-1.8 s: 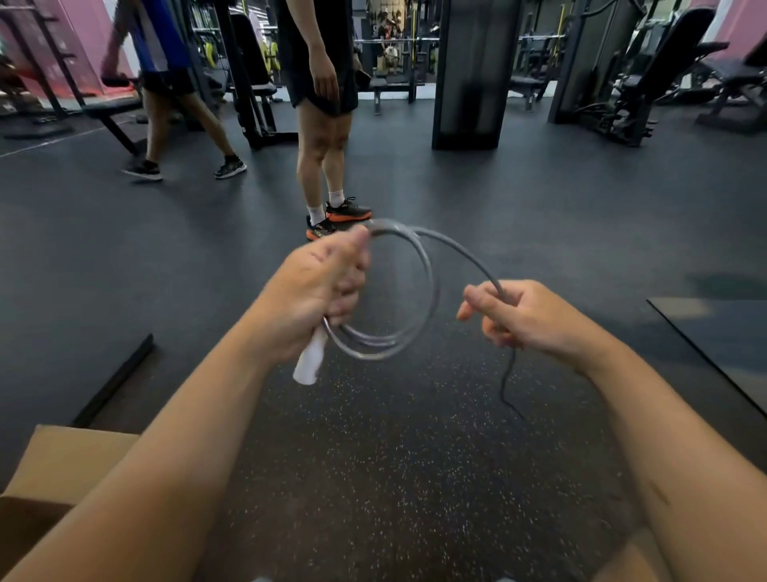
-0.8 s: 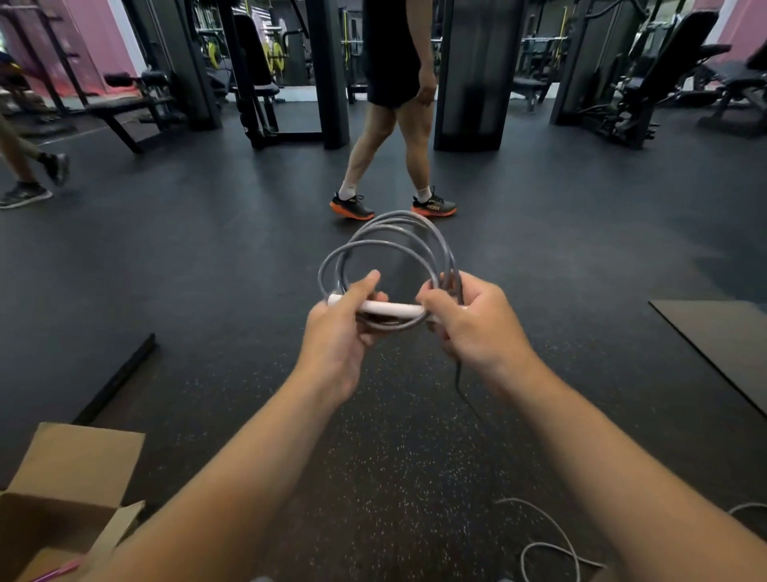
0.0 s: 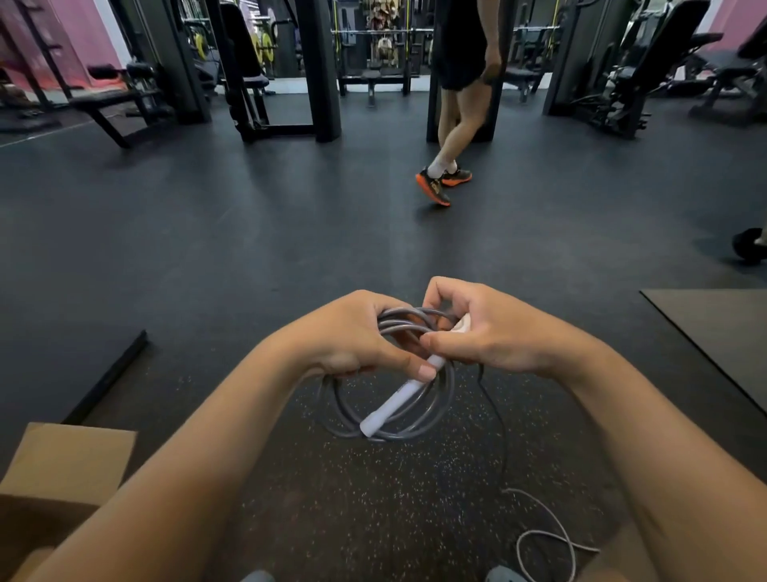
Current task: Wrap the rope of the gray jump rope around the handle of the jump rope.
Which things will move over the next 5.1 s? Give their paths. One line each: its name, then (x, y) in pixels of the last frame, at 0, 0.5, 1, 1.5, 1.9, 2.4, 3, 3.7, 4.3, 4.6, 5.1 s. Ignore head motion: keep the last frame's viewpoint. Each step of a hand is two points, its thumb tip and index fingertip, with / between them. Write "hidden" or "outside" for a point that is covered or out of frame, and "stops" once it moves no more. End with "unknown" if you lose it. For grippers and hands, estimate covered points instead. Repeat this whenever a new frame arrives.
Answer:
gray jump rope with white handle: (395, 378) (396, 331) (389, 283) (418, 312) (400, 367) (362, 279) (356, 261) (391, 292) (390, 369) (398, 295) (405, 273)
left hand: (435, 376)/(440, 345) (411, 292)/(415, 294) (348, 248)/(361, 276) (385, 320)/(349, 242) (434, 354)/(430, 337) (346, 218)/(344, 254) (314, 248)/(341, 275) (382, 261)/(334, 194) (431, 364)/(418, 347) (392, 248)/(394, 262) (372, 249)/(375, 269)
right hand: (420, 343)/(433, 328) (453, 243)/(439, 272) (404, 276)/(401, 282) (423, 284)/(427, 303) (395, 307)/(414, 309) (482, 261)/(477, 293) (383, 290)/(385, 295) (424, 295)/(441, 308) (423, 266)/(437, 298) (482, 237)/(455, 298) (434, 252)/(428, 269)

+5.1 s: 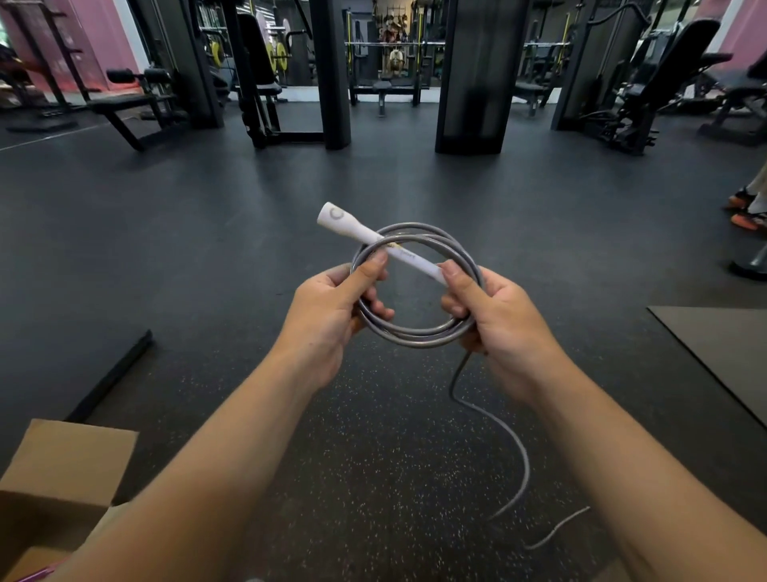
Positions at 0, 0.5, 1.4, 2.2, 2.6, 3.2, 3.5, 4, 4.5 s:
gray jump rope with white handle: (415, 283) (418, 341) (343, 245) (376, 269) (407, 329) (411, 365) (418, 298) (414, 302) (402, 386)
left hand: (382, 259)/(385, 278) (387, 325)/(372, 243) (301, 196)/(317, 235) (362, 260)/(380, 294) (410, 321)/(394, 255) (441, 347)/(430, 332) (414, 259)/(402, 265) (398, 285)/(387, 289) (429, 375)/(411, 369)
right hand: (445, 263)/(438, 280) (418, 319)/(430, 331) (483, 278)/(513, 323) (406, 293)/(406, 303) (448, 332)/(459, 337) (478, 245)/(469, 292) (488, 245)/(433, 303) (435, 275)/(430, 286) (384, 327)/(399, 318)

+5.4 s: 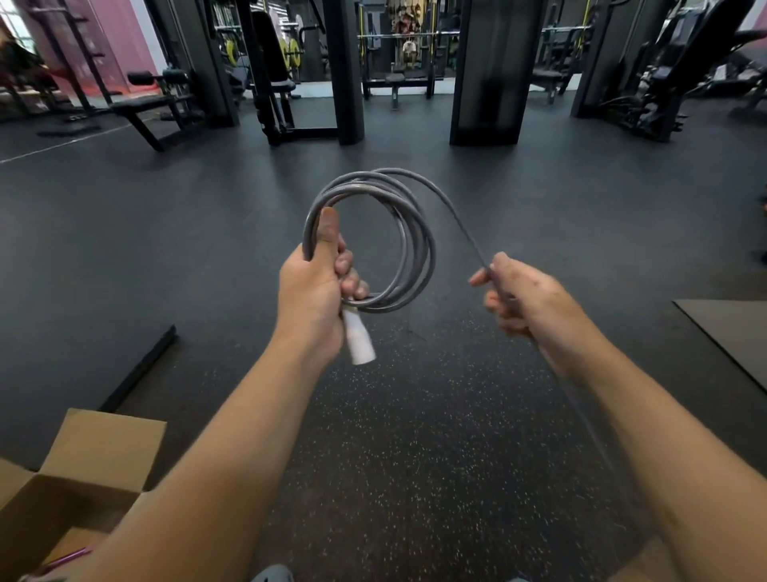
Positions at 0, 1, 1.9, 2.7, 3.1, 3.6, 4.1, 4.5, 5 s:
gray jump rope with white handle: (372, 244) (408, 338) (420, 306) (443, 326) (434, 372) (406, 309) (385, 261) (394, 268) (410, 367)
left hand: (331, 211)/(340, 246) (421, 321)/(416, 245) (416, 263)/(409, 277) (402, 296)/(361, 260) (447, 370)/(444, 353) (398, 260)/(391, 286) (344, 247)/(365, 279) (376, 269)/(389, 299) (426, 366)/(437, 302)
right hand: (497, 252)/(472, 284) (439, 340)/(455, 338) (485, 248)/(450, 295) (449, 293)/(455, 317) (416, 323)/(430, 313) (491, 271)/(490, 297) (425, 280)/(407, 299) (407, 310)/(416, 315) (449, 361)/(464, 352)

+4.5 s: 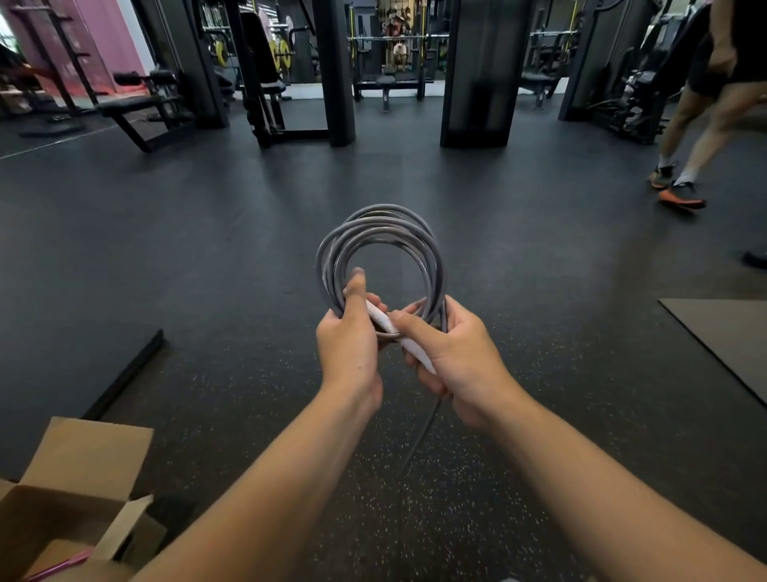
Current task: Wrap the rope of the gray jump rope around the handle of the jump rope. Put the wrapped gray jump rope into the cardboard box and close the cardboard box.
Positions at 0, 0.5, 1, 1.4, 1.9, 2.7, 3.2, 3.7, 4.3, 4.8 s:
gray jump rope with white handle: (381, 271) (397, 370) (410, 383) (423, 314) (424, 309) (372, 329) (93, 418) outside outside outside
left hand: (363, 272)/(376, 302) (414, 369)/(424, 305) (446, 373)/(430, 358) (420, 271)/(411, 283) (406, 278)/(390, 297) (370, 315)/(358, 317) (87, 397)/(93, 394) outside outside outside
right hand: (394, 314)/(404, 319) (437, 364)/(452, 354) (464, 257)/(470, 309) (443, 281)/(429, 298) (442, 283)/(436, 294) (397, 292)/(387, 291) (147, 366)/(151, 383) outside (13, 573)/(23, 577) (70, 581)/(71, 579)

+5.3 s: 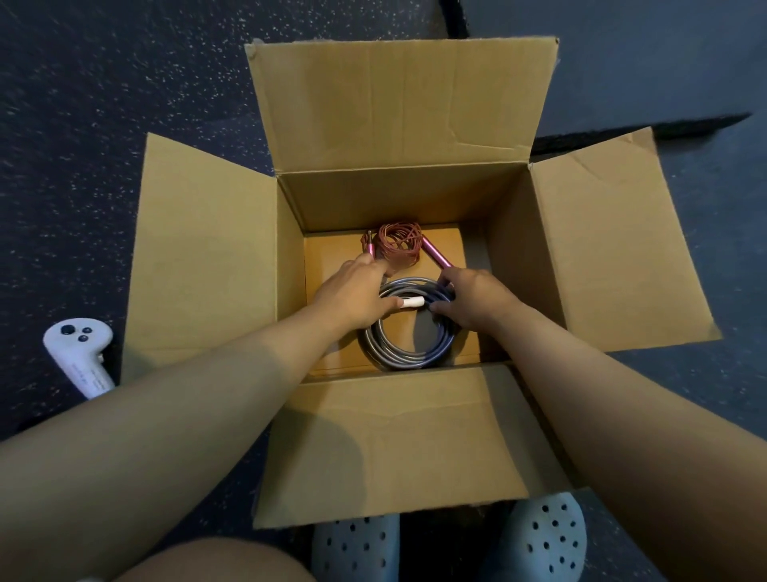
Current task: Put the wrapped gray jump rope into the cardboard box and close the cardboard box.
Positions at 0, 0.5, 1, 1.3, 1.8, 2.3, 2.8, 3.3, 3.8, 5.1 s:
brown cardboard box: (405, 282) (405, 282) (405, 282) (418, 274) (427, 286) (415, 279) (417, 281) (418, 283) (423, 286) (411, 273)
left hand: (404, 301)/(393, 267) (398, 266)/(384, 255) (299, 245)/(246, 190) (253, 244)/(157, 180) (374, 217)/(328, 172) (384, 281)/(362, 218) (385, 277)/(355, 215) (391, 258)/(366, 188) (369, 90)/(330, 17) (402, 278)/(395, 219)
right hand: (432, 306)/(437, 289) (451, 267)/(461, 266) (547, 245)/(570, 222) (574, 250)/(633, 203) (475, 242)/(508, 167) (454, 270)/(457, 221) (458, 274)/(456, 221) (469, 286)/(465, 228) (490, 535)/(426, 374) (432, 284)/(419, 230)

